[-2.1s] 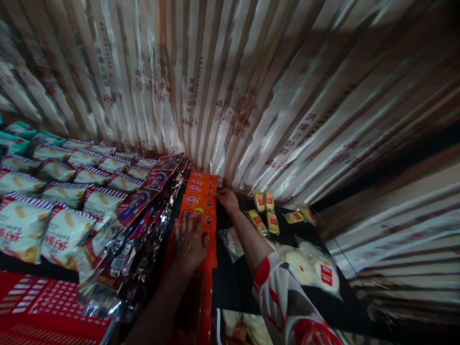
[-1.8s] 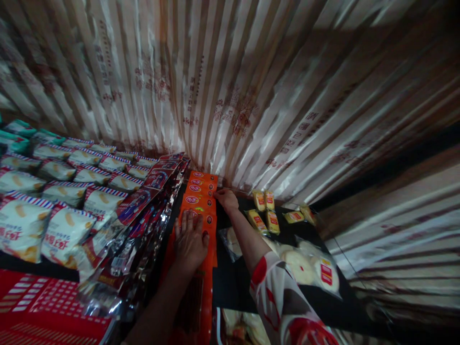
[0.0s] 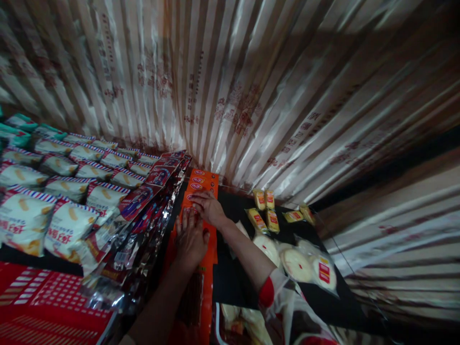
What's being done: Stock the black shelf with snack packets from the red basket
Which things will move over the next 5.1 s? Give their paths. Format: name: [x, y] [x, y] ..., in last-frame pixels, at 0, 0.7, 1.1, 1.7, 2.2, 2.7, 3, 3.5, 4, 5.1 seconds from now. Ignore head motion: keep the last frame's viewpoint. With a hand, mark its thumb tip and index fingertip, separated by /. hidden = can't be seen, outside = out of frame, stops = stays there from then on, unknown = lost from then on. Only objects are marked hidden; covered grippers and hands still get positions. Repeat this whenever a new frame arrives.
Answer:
overlapping orange snack packets: [197, 230] [196, 237] [194, 237] [195, 237] [196, 236] [197, 235] [196, 236] [196, 237] [195, 240] [197, 245]
left hand: [206, 231]/[202, 215] [204, 231]/[195, 215] [203, 234]/[195, 216] [203, 233]/[195, 216] [203, 234]/[197, 215] [206, 236]/[200, 216] [205, 236]/[199, 216] [200, 239]/[191, 220] [208, 268]/[199, 233] [206, 275]/[199, 240]
right hand: [195, 204]/[189, 202] [220, 220]/[215, 215] [215, 219]/[215, 211] [218, 217]/[217, 217] [218, 213]/[216, 214] [219, 212]/[218, 212] [216, 226]/[207, 218] [211, 231]/[208, 218] [213, 225]/[209, 219] [218, 279]/[214, 262]

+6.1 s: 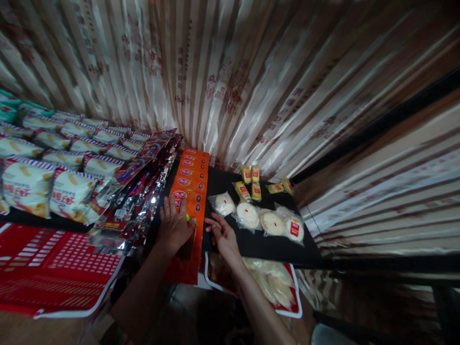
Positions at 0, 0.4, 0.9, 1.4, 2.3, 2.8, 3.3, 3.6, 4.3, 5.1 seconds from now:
left hand: [192, 218]/[183, 198] [191, 218]/[183, 197] [193, 217]/[187, 197] [193, 212]/[190, 197] [197, 204]/[193, 195] [197, 203]/[194, 194] [196, 201]/[194, 193] [193, 202]/[192, 192] [191, 208]/[186, 194] [192, 211]/[191, 195]
right hand: [213, 221]/[210, 214] [215, 220]/[212, 211] [212, 220]/[208, 211] [207, 208]/[198, 198] [210, 188]/[201, 183] [213, 179]/[207, 172] [216, 181]/[211, 176] [214, 183]/[209, 180] [209, 187]/[206, 183] [202, 195]/[198, 193]

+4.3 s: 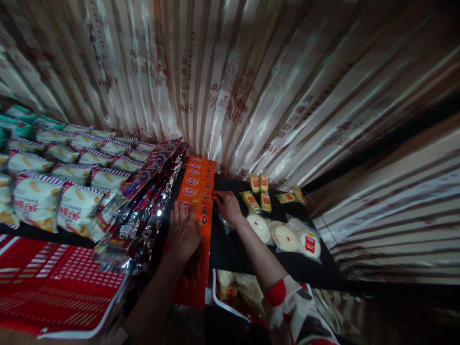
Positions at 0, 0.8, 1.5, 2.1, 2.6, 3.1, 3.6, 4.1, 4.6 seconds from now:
left hand: [197, 222]/[192, 206] [198, 224]/[197, 207] [198, 222]/[194, 206] [199, 222]/[195, 206] [199, 222]/[195, 206] [198, 221]/[193, 205] [198, 221]/[192, 205] [205, 223]/[203, 206] [208, 225]/[205, 207]
right hand: [215, 198]/[212, 194] [208, 206]/[204, 204] [211, 207]/[207, 207] [211, 205]/[210, 205] [219, 228]/[214, 225] [215, 247]/[208, 235] [214, 246]/[207, 233] [217, 243]/[213, 228] [221, 225]/[217, 213]

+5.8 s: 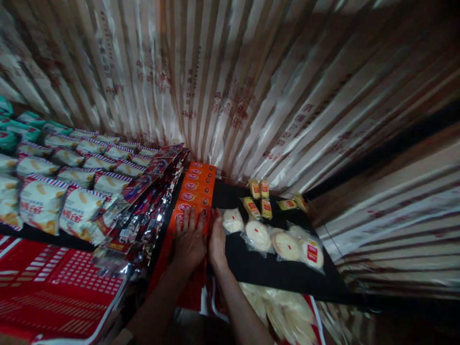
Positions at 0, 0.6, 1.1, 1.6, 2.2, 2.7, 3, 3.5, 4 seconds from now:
left hand: [206, 232]/[203, 213] [204, 225]/[202, 212] [204, 220]/[202, 206] [203, 220]/[202, 206] unknown
right hand: [220, 218]/[217, 209] [231, 203]/[226, 197] [229, 196]/[225, 189] [227, 194]/[225, 188] [227, 191]/[226, 186] [225, 191]/[225, 187] [223, 190]/[224, 187] [222, 190]/[222, 185] [222, 188]/[221, 181]

